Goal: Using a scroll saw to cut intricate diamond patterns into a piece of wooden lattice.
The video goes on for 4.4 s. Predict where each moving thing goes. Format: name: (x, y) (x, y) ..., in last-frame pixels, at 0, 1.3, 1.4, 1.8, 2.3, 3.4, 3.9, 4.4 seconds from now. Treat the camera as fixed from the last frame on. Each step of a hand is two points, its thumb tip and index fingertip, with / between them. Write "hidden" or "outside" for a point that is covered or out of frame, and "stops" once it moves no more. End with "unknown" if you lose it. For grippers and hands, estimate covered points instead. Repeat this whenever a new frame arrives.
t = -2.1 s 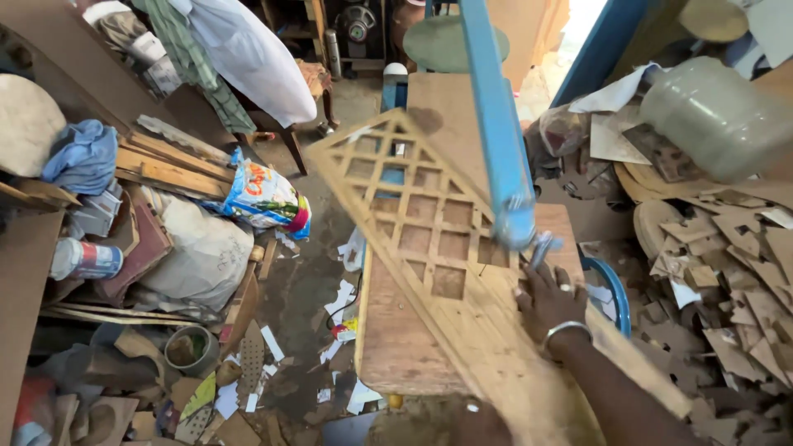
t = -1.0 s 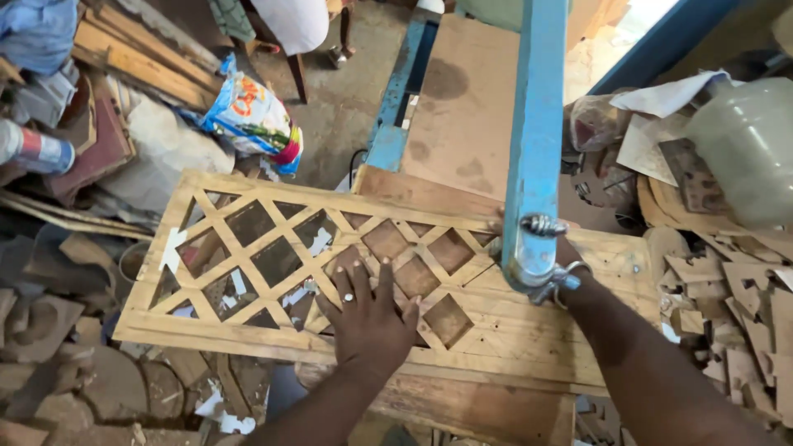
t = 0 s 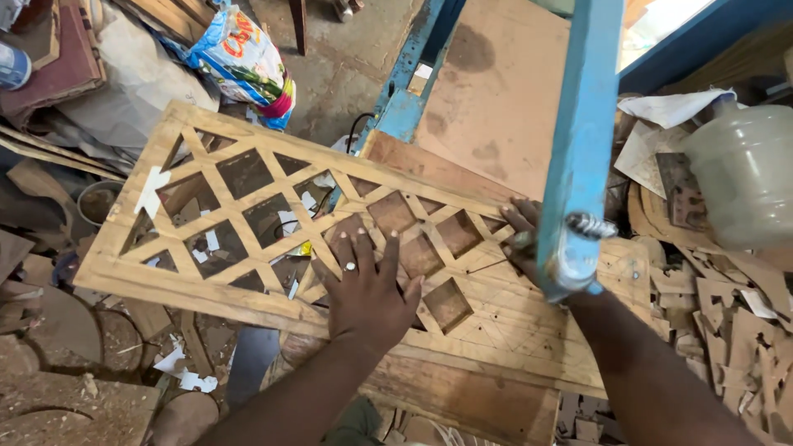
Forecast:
wooden lattice panel: (426, 260) (440, 261) (440, 259) (446, 248) (446, 245) stops
left hand: (418, 280)/(389, 232) (424, 263)/(422, 213) (424, 260)/(426, 210) (433, 243)/(440, 196) (432, 237)/(441, 191) stops
right hand: (521, 257)/(522, 223) (507, 303)/(532, 278) (507, 306)/(533, 288) (502, 312)/(516, 304) (500, 300)/(525, 281) (504, 296)/(534, 271) (505, 296)/(539, 276) (498, 298)/(521, 286)

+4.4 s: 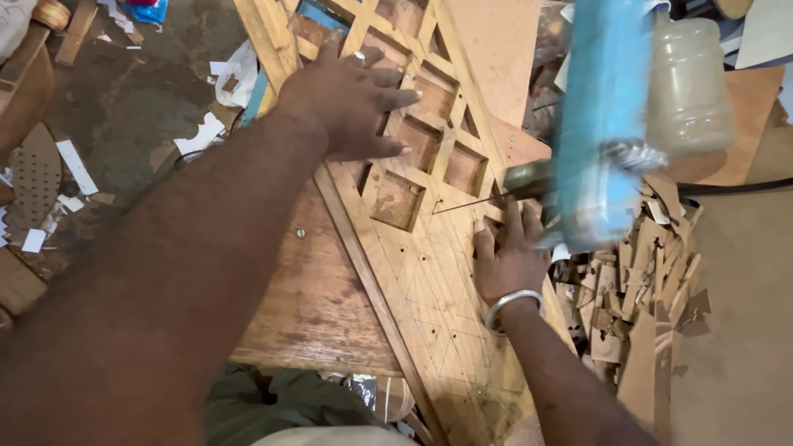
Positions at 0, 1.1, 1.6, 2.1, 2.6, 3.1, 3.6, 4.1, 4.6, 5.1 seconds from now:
wooden lattice panel: (416, 162) (419, 155) (422, 155) (423, 151) (425, 150) (427, 148) (424, 150) (427, 147) (425, 144) (420, 155)
left hand: (403, 153)/(416, 89) (406, 146)/(418, 84) (406, 142)/(419, 82) (407, 141)/(419, 79) (407, 137)/(420, 79) (412, 135)/(423, 76) (409, 137)/(418, 76) (412, 137)/(416, 78) (412, 131)/(415, 72) (404, 169)/(378, 119)
right hand: (477, 227)/(499, 212) (477, 221)/(509, 209) (485, 224)/(513, 208) (481, 221)/(499, 215) (485, 225)/(507, 217) (488, 222)/(511, 221) (482, 218)/(511, 206) (492, 213)/(512, 210) (491, 212)/(521, 208) (475, 229)/(496, 224)

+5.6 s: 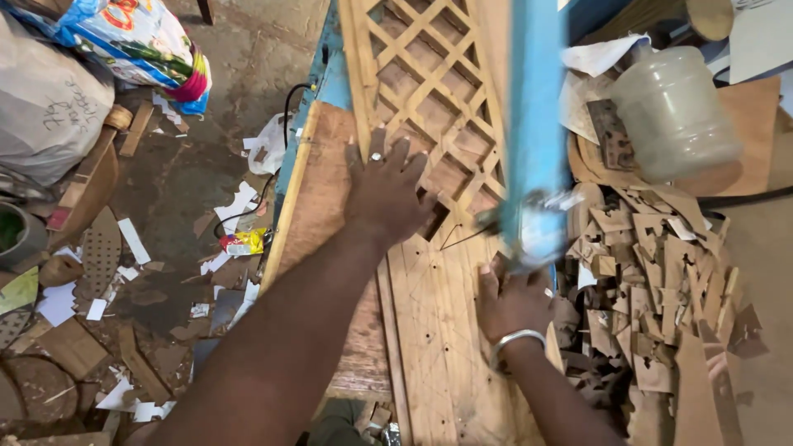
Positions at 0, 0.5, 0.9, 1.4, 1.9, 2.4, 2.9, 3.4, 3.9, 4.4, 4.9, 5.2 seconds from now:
wooden lattice panel: (442, 193) (465, 217) (483, 230) (515, 277) (530, 259) (529, 265) (514, 288) (514, 268) (511, 269) (507, 255) (513, 249) (513, 249)
left hand: (433, 197)/(420, 152) (459, 197)/(463, 161) (466, 176)/(476, 142) (379, 315)/(361, 268) (358, 287)/(348, 259) (349, 267)/(320, 223) (325, 297)/(306, 226) (322, 304)/(303, 233) (318, 307)/(297, 235) (320, 304)/(292, 234) (326, 317)/(292, 246) (327, 315)/(295, 243)
right hand: (485, 270)/(513, 261) (451, 334)/(499, 310) (416, 373)/(457, 342) (552, 277)/(566, 253) (525, 268)/(544, 239) (517, 289)/(516, 267) (522, 273)/(563, 233) (545, 244)/(524, 227) (585, 236)/(545, 220) (566, 231)/(540, 214) (524, 234)/(544, 187) (527, 234)/(544, 189)

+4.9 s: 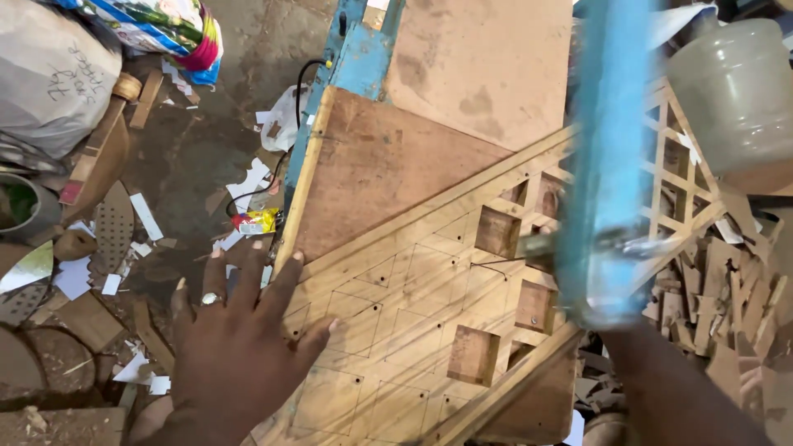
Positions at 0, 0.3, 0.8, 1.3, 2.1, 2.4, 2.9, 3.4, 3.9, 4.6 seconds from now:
left hand: (327, 324)/(295, 249) (328, 324)/(298, 247) (328, 318)/(299, 240) (330, 316)/(297, 238) (330, 313)/(299, 234) (332, 311)/(297, 233) (330, 311)/(297, 233) (332, 305)/(294, 232) (324, 302)/(287, 229) (325, 300)/(287, 227)
right hand: (544, 239)/(571, 191) (547, 238)/(571, 191) (549, 232)/(581, 189) (561, 230)/(585, 189) (589, 224)/(586, 195) (612, 216)/(592, 196) (578, 235)/(572, 184) (543, 224)/(558, 183) (569, 257)/(578, 196) (540, 213)/(558, 173)

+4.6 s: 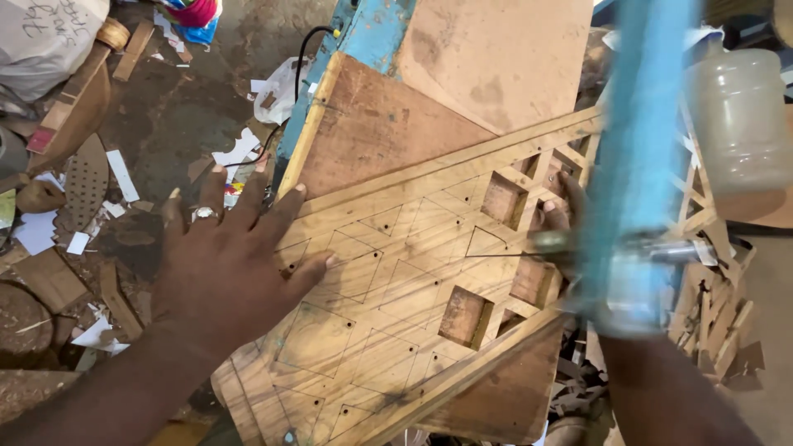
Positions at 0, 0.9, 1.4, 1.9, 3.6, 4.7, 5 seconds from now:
wooden lattice panel: (532, 239) (534, 235) (534, 235) (537, 233) (526, 282) (432, 339) (414, 332)
left hand: (327, 262)/(296, 185) (327, 255)/(301, 180) (330, 249)/(304, 175) (333, 245)/(307, 174) (322, 255)/(319, 184) (405, 236)/(444, 191) (412, 215)/(433, 165)
right hand: (546, 209)/(568, 171) (619, 212)/(595, 182) (544, 202)/(568, 171) (547, 201)/(569, 168) (528, 279)/(566, 237) (448, 406)/(504, 396) (418, 420)/(473, 406)

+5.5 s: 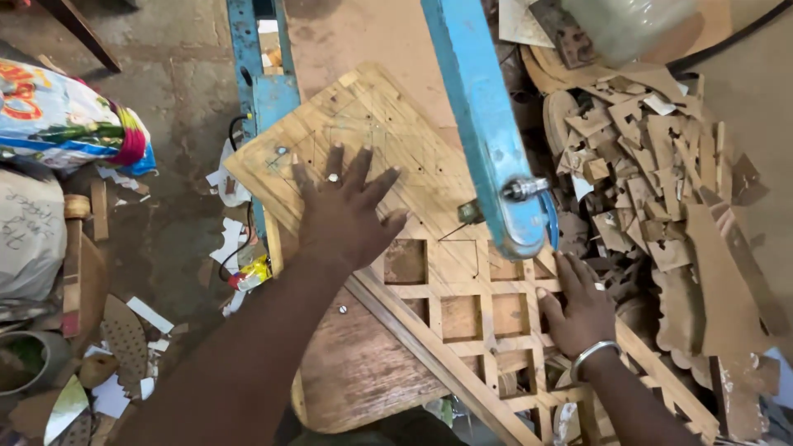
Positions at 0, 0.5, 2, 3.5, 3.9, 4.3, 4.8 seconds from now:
wooden lattice panel: (461, 287) (463, 283) (471, 280) (470, 275) (470, 275) (470, 271) (470, 265)
left hand: (404, 214)/(394, 166) (405, 212)/(391, 164) (415, 206)/(399, 159) (415, 201)/(398, 156) stops
right hand: (541, 293)/(559, 252) (542, 281)/(555, 259) (552, 278)/(567, 235) (552, 274)/(550, 256) (554, 278)/(558, 260) (556, 275)/(556, 256) (550, 265)/(568, 223)

